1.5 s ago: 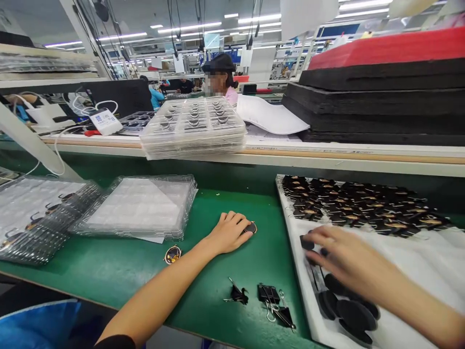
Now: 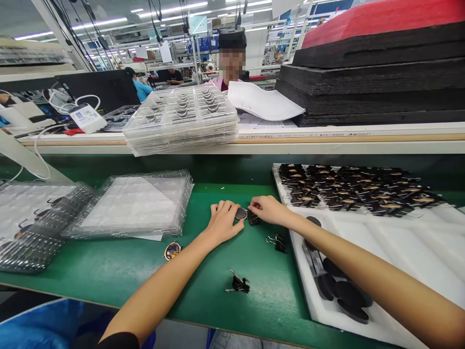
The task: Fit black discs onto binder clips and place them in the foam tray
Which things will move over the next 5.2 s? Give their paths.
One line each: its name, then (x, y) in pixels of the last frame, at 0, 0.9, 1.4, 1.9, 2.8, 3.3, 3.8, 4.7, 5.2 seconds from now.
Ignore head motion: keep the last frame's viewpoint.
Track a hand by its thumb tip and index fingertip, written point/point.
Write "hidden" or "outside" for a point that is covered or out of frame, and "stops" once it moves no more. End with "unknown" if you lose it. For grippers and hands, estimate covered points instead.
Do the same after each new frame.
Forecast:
black binder clip: (254, 217) (251, 217) (251, 217) (251, 216) (238, 216) (230, 217) (231, 216) (239, 217) (239, 220)
black binder clip: (280, 242) (280, 242) (280, 242) (280, 242) (251, 216) stops
left hand: (241, 219)/(241, 210) (244, 221)/(241, 213) (251, 224)/(245, 213) (248, 223)/(245, 213) (239, 221)/(240, 205) (236, 223)/(236, 210) (239, 222)/(235, 212) (247, 222)/(241, 213) (241, 204)/(240, 219)
right hand: (251, 207)/(252, 213) (256, 192)/(250, 186) (257, 194)/(251, 188) (252, 188)/(250, 186) (247, 200)/(257, 198) (248, 183)/(251, 184) (253, 189)/(253, 182) (251, 187)/(251, 183) (255, 221)/(252, 213)

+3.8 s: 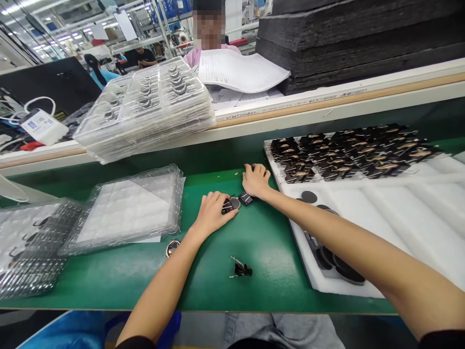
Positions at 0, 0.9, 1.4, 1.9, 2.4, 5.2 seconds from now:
gold-rimmed watch case: (235, 204) (240, 201) (241, 207) (251, 211) (383, 184) hidden
black disc: (235, 203) (240, 200) (240, 204) (251, 207) (384, 182) hidden
black binder clip: (227, 206) (235, 204) (233, 209) (243, 210) (364, 189) hidden
black binder clip: (246, 199) (245, 198) (247, 200) (257, 206) (398, 178) hidden
gold-rimmed watch case: (173, 248) (173, 248) (173, 248) (173, 248) (173, 248) (229, 222)
left hand: (235, 209)/(230, 200) (243, 208)/(236, 200) (233, 193)/(235, 207) (244, 211)/(241, 212) (238, 201)/(240, 196) (232, 229)/(225, 215)
right hand: (245, 173)/(245, 165) (243, 171)/(244, 167) (250, 208)/(246, 199) (258, 211)/(254, 206) (391, 188)/(384, 184) unknown

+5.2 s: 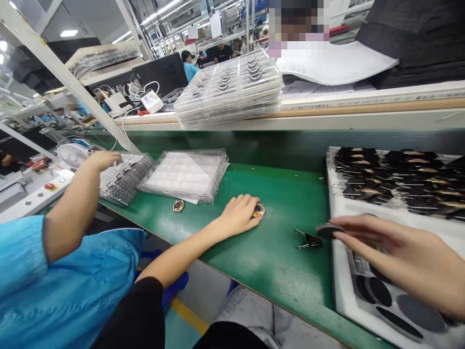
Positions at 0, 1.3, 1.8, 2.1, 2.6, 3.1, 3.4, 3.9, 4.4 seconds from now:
black binder clip: (312, 240) (316, 238) (267, 184) (260, 185) (249, 187) stops
gold-rimmed watch case: (259, 209) (280, 197) (277, 194) (280, 196) (275, 197) (274, 194) (271, 190) (263, 189) (260, 189)
black disc: hidden (279, 196) (277, 193) (280, 195) (276, 196) (274, 193) (271, 189) (263, 188) (260, 188)
left hand: (260, 217)/(257, 203) (284, 202)/(278, 196) (278, 181)/(272, 188) (257, 176)/(250, 180) (254, 158)/(253, 167) (250, 161)/(250, 169) stops

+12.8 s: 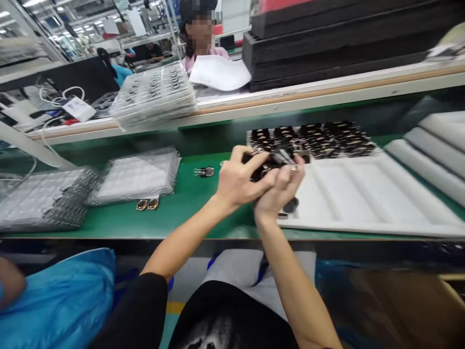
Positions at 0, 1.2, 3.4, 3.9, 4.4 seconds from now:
bunch of black binder clips: (275, 162) (224, 200) hidden hidden (206, 190)
left hand: (279, 172)/(270, 157) (210, 186)/(211, 178) outside outside outside
right hand: (285, 170)/(294, 152) (232, 203)/(232, 186) unknown

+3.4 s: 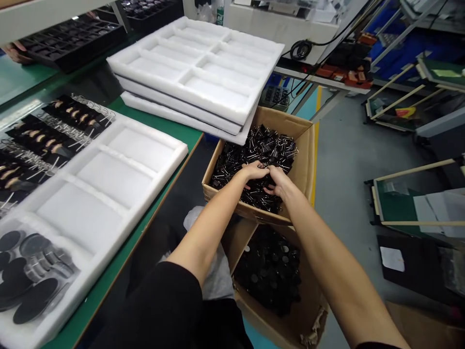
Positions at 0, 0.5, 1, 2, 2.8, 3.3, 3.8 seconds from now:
bunch of black binder clips: (262, 182) (259, 179) (258, 175) (250, 167) (250, 151) hidden outside
left hand: (272, 173)/(263, 166) (276, 163)/(268, 169) (264, 165)/(263, 160) (246, 159)/(249, 151) (241, 150)/(243, 132) unknown

